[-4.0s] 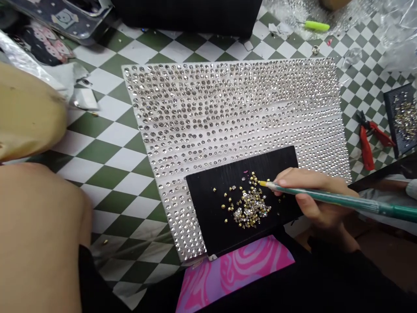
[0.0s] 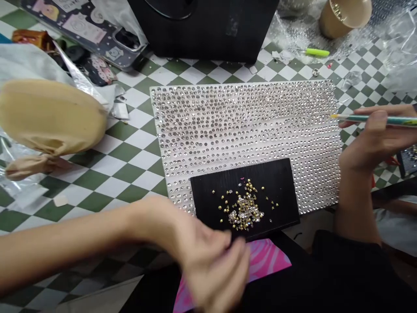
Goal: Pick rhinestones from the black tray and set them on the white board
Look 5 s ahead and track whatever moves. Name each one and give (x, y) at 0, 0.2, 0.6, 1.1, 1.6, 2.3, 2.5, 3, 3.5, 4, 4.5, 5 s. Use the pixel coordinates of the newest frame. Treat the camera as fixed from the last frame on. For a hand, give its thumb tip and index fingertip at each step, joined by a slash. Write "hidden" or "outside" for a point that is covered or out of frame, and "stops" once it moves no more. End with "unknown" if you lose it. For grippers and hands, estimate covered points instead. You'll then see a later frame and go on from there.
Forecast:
green rhinestone picker pen with yellow tip: (378, 120) (371, 117) (336, 142) (303, 157) (308, 159) (306, 173) (299, 178) (294, 178) (297, 177) (301, 174) (306, 170) (313, 167)
left hand: (224, 212)/(237, 196) (224, 214)/(237, 197) (224, 221)/(239, 200) (223, 222)/(242, 200) (223, 220)/(238, 198) (223, 217)/(237, 196) (223, 216)/(237, 195) stops
right hand: (379, 111)/(361, 115) (393, 116)/(378, 110) (346, 144)/(337, 130) (285, 154)/(278, 151) (282, 162)/(278, 156) (271, 180)/(263, 180) (264, 185)/(256, 185) (260, 187)/(252, 185) (263, 186)/(254, 184) (265, 181)/(256, 181) (269, 175)/(262, 176) (275, 168)/(270, 171)

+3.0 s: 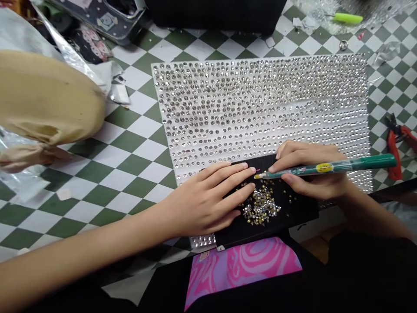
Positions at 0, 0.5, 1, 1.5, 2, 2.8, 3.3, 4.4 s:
green rhinestone picker pen with yellow tip: (324, 168) (329, 166) (335, 163) (341, 158) (350, 154) (347, 160) (349, 148) (347, 160)
right hand: (280, 179)/(271, 176) (283, 177)/(274, 175) (286, 172)/(276, 171) (290, 165)/(283, 165) (298, 156)/(293, 160) (292, 159)/(293, 144) (300, 155)/(295, 152) (294, 161)/(292, 160)

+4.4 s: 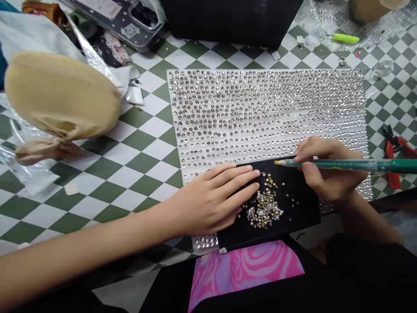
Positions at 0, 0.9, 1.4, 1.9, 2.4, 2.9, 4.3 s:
green rhinestone picker pen with yellow tip: (349, 164) (348, 164) (351, 139) (355, 142) (345, 155) (340, 157) (344, 155)
right hand: (297, 165)/(296, 163) (283, 169)/(281, 167) (309, 157)/(305, 146) (325, 157)/(320, 149) (342, 154)/(312, 157) (362, 140)/(307, 118) (364, 131)/(303, 135)

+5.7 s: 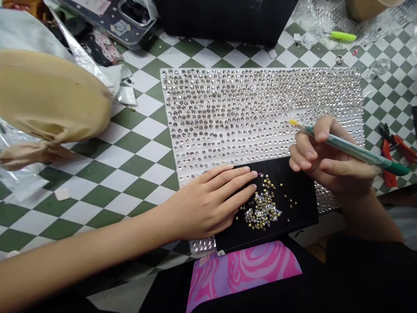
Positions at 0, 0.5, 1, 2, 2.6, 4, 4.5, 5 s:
green rhinestone picker pen with yellow tip: (349, 148) (354, 137) (341, 161) (376, 191) hidden (328, 204) (326, 202) (335, 199)
right hand: (318, 167)/(322, 142) (332, 151)/(297, 157) (283, 176)/(277, 171) (349, 205)/(331, 179) unknown

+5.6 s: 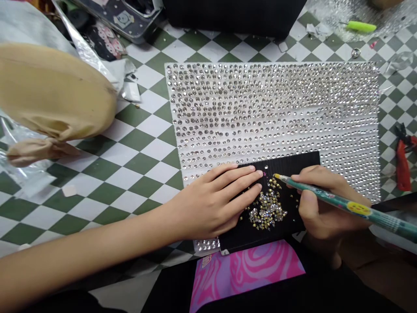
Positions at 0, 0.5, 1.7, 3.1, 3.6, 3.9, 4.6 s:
green rhinestone picker pen with yellow tip: (350, 205) (353, 205) (355, 197) (354, 197) (354, 197) (353, 196) (359, 203)
right hand: (296, 188)/(294, 177) (303, 189)/(299, 177) (307, 182)/(302, 174) (308, 182)/(302, 174) (308, 180)/(302, 173) (309, 180)/(303, 172) (307, 174)/(312, 162)

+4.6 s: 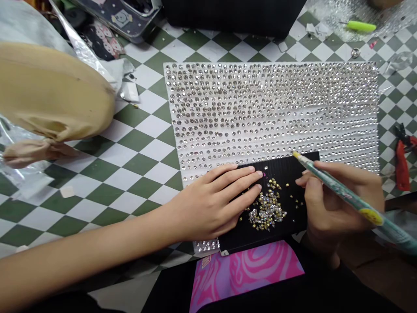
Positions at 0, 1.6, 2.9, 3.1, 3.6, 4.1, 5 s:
green rhinestone picker pen with yellow tip: (358, 204) (383, 152) (354, 153) (354, 153) (350, 151) (347, 152) (372, 150)
right hand: (306, 175)/(312, 163) (411, 155)/(360, 137) (330, 139)/(319, 130) (329, 138)/(318, 129) (327, 139)/(316, 130) (323, 140)/(312, 131) (341, 140)/(349, 110)

